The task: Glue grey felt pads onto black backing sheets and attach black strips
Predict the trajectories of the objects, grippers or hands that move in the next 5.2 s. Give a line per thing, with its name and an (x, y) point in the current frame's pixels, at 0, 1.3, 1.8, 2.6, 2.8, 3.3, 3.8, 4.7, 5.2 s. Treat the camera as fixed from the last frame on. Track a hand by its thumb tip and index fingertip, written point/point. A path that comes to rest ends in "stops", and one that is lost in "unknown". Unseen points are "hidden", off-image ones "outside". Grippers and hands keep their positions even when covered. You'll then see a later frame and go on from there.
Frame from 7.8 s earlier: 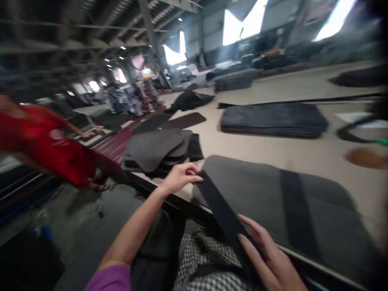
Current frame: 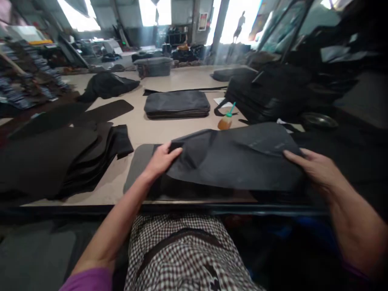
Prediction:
black printed backing sheet: (233, 160) (173, 172) (181, 171) (184, 173) (184, 173) (183, 172) (178, 172) (180, 175) (182, 174)
left hand: (183, 149)/(182, 146) (137, 172)/(128, 162) (139, 173)/(131, 162) (137, 175)/(132, 164) (137, 175)/(132, 165) (136, 173)/(131, 161) (139, 177)/(143, 165) (161, 162)/(164, 150) (155, 155)/(153, 144)
right hand: (281, 154)/(282, 150) (223, 169)/(225, 158) (221, 171)/(223, 160) (219, 172)/(223, 160) (219, 172)/(223, 160) (221, 170)/(223, 159) (226, 172)/(215, 165) (197, 158)/(201, 145) (199, 157)/(203, 145)

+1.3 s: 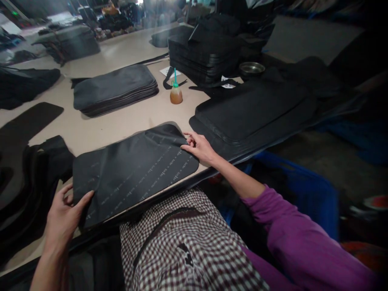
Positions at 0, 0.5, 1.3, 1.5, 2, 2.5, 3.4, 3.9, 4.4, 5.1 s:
black printed backing sheet: (135, 171) (143, 166) (148, 166) (148, 167) (146, 166) (142, 168) (146, 170) (147, 167) (149, 168) (150, 168)
left hand: (93, 190)/(77, 183) (95, 191)/(79, 182) (94, 193)/(83, 184) (94, 193)/(83, 185) (92, 192)/(78, 181) (100, 193)/(98, 178) (121, 165)/(119, 151) (110, 160)/(104, 148) (94, 157)/(93, 151) (95, 154)/(91, 155)
right hand: (183, 146)/(182, 135) (182, 150)/(181, 138) (181, 150)/(182, 137) (182, 150)/(182, 138) (182, 148)/(181, 136) (187, 148)/(175, 146) (157, 146)/(157, 130) (159, 143)/(160, 129) (165, 131)/(165, 123) (165, 130)/(166, 125)

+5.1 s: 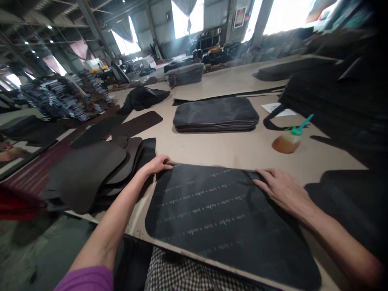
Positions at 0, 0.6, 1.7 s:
black printed backing sheet: (218, 217) (206, 213) (220, 215)
left hand: (173, 169)/(169, 166) (175, 168)/(168, 167) (158, 229)/(163, 221)
right hand: (255, 180)/(256, 173) (261, 177)/(262, 174) (280, 259)/(270, 235)

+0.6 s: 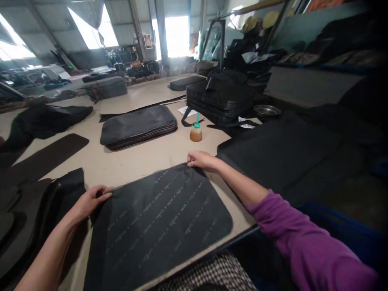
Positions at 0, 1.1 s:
left hand: (114, 193)/(107, 196) (101, 290)/(108, 272)
right hand: (189, 166)/(189, 163) (210, 223)/(203, 209)

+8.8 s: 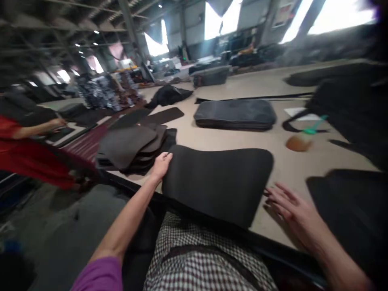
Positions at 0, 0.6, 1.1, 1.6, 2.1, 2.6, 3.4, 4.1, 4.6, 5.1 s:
dark rounded foam pad: (215, 182) (212, 186) (223, 187) (226, 186) (226, 186) (230, 186) (224, 187) (221, 189) (217, 187) (214, 184)
glue bottle with green nozzle: (299, 141) (299, 141) (299, 141) (270, 152) (232, 166) (185, 177) (193, 153) (281, 161) (334, 176) outside
left hand: (174, 153)/(175, 157) (172, 163)/(170, 161) (206, 181)/(212, 167) unknown
right hand: (268, 190)/(263, 183) (264, 184)/(269, 185) (298, 154)/(318, 147) unknown

